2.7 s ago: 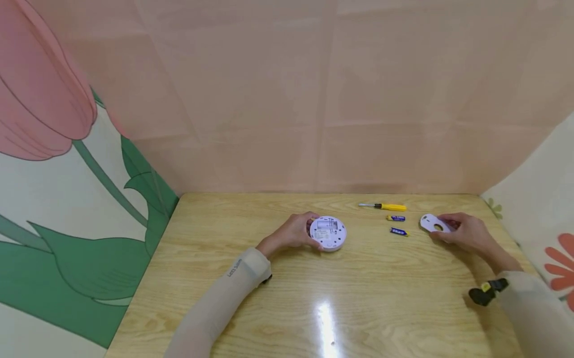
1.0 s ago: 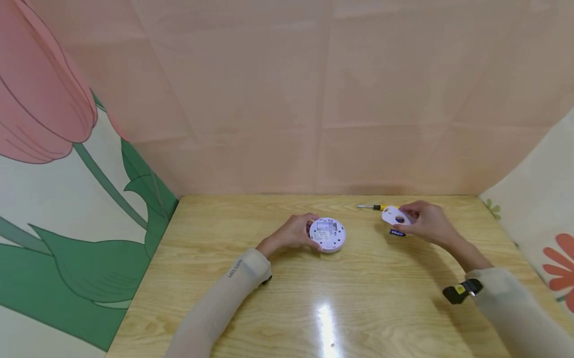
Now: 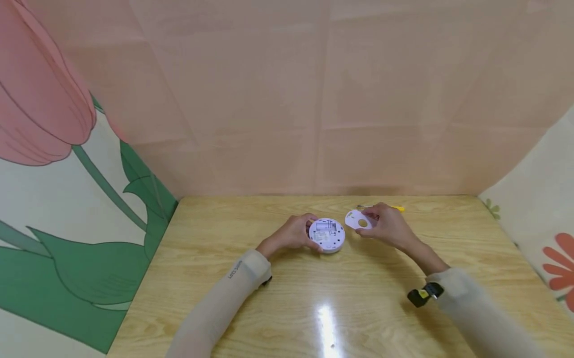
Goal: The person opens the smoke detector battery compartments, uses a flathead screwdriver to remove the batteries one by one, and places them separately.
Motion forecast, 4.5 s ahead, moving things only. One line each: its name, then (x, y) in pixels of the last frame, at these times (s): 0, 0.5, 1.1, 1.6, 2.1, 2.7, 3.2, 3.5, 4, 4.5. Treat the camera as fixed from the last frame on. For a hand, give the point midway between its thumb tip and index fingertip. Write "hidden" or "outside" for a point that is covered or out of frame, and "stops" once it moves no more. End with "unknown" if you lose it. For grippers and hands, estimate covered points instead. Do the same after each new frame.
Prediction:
white smoke detector cover plate: (360, 221) (344, 223) (332, 226) (329, 228) (328, 228) (325, 230) (326, 232) (326, 233) (326, 233) hidden
right hand: (371, 223) (355, 228) (344, 230) (341, 231) (340, 230) (336, 235) (347, 222) (351, 225) (350, 230) unknown

